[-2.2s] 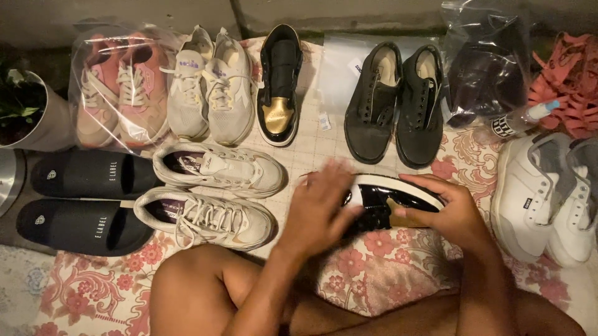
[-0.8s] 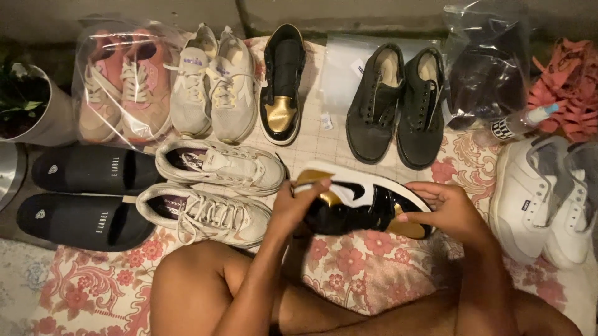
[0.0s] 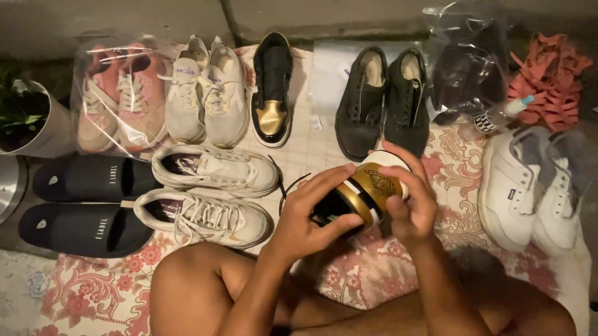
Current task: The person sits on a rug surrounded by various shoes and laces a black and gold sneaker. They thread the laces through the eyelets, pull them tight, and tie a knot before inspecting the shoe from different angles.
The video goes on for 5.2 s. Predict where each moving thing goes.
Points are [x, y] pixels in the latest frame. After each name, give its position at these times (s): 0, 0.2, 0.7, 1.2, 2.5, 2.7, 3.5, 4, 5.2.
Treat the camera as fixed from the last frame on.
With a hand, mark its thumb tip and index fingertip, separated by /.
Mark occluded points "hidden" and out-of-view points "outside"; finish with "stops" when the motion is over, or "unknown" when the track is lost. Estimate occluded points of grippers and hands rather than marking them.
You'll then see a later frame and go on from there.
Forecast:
black and gold sneaker: [360, 194] [370, 191] [358, 179] [351, 176] [344, 177] [349, 172] [398, 173] [397, 168] [330, 183]
black shoelace: [288, 191] [291, 191] [290, 190] hidden hidden hidden [355, 205] [359, 204] [334, 208]
left hand: [365, 222]/[354, 174] [350, 201]/[353, 172] [330, 205]/[337, 159] [323, 197]/[330, 159] [324, 193]/[320, 158] [342, 199]/[326, 159] [357, 202]/[342, 169] [332, 184]/[311, 160] [302, 173]/[271, 165]
right hand: [391, 205]/[379, 170] [372, 218]/[390, 150] [350, 201]/[397, 138] [345, 212]/[406, 137] [364, 197]/[373, 169] [367, 187]/[377, 156] [424, 160]/[457, 135] [450, 164]/[476, 139] [386, 183]/[389, 157]

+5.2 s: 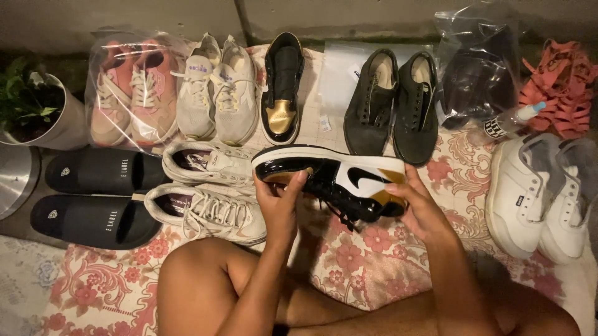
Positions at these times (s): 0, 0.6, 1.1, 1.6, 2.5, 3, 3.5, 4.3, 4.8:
black and gold sneaker: [335, 182] [337, 184] [325, 178] [320, 159] [344, 169] [334, 176] [315, 194] [358, 161] [369, 153]
black shoelace: [338, 207] [339, 203] [327, 194] [320, 167] [350, 169] [339, 176] [319, 195] [359, 164] [369, 168]
left hand: [308, 172]/[277, 163] [309, 169]/[276, 151] [321, 169]/[250, 152] [328, 180]/[265, 143] [361, 215]/[313, 143] [335, 179]/[305, 139] [291, 162]/[271, 136] [363, 213]/[337, 170] [349, 217]/[341, 224]
right hand: [390, 184]/[393, 158] [392, 183]/[391, 169] [375, 193]/[375, 158] [364, 215]/[364, 161] [379, 220]/[369, 150] [362, 212]/[354, 159] [342, 230]/[327, 174] [387, 200]/[389, 146] [387, 194]/[389, 140]

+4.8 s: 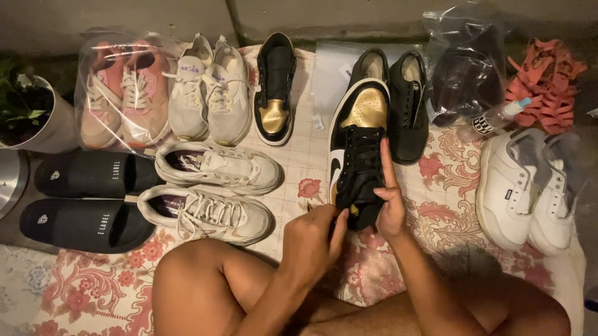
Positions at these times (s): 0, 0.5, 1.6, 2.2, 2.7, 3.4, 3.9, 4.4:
black and gold sneaker: [360, 154] [361, 156] [364, 214] [362, 189] [349, 165] [354, 162] [342, 184] [342, 184]
black shoelace: [361, 168] [366, 224] [364, 265] [367, 259] [343, 161] [344, 170] [339, 178] [342, 245]
left hand: [342, 216]/[334, 224] [375, 274]/[356, 262] [333, 179]/[301, 157] [353, 195]/[320, 161] [348, 202]/[323, 165] [360, 216]/[327, 164] [340, 208]/[320, 179] [292, 215]/[336, 218]
right hand: [378, 193]/[379, 141] [379, 195]/[377, 141] [389, 211]/[353, 187] [383, 193]/[360, 164] [357, 192]/[343, 164] [349, 195]/[381, 146] [350, 195]/[360, 158] [362, 197]/[355, 159]

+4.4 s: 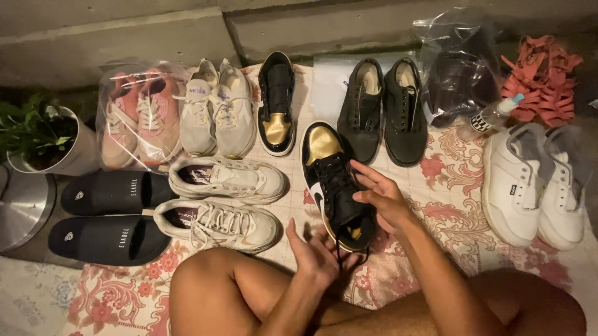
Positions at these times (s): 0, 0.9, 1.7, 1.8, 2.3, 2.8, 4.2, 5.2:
black and gold sneaker: [336, 187] [332, 183] [330, 191] [332, 193] [327, 199] stops
black shoelace: [342, 247] [364, 243] [363, 232] [365, 235] [367, 247] [369, 210] [317, 185] [315, 188]
left hand: [292, 220]/[335, 221] [353, 240]/[383, 240] [372, 236]/[378, 229] [372, 237]/[380, 233] [378, 264]/[377, 257] [369, 251]/[368, 206] [324, 211]/[315, 198] [305, 188]/[305, 194]
right hand: [358, 199]/[351, 163] [351, 192]/[347, 164] [342, 187]/[343, 174] [344, 190]/[345, 181] [354, 230]/[371, 240] [373, 221]/[377, 245] [336, 206]/[334, 195] [335, 211]/[339, 197]

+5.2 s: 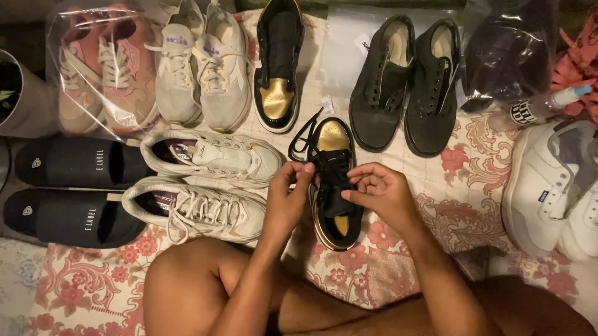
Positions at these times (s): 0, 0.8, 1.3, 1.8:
left hand: [313, 168]/[313, 173] [327, 210]/[324, 183] [336, 195]/[334, 183] [331, 185]/[328, 184]
right hand: [346, 195]/[352, 178] [357, 181]/[354, 176] [351, 191]/[347, 180] [355, 185]/[363, 183]

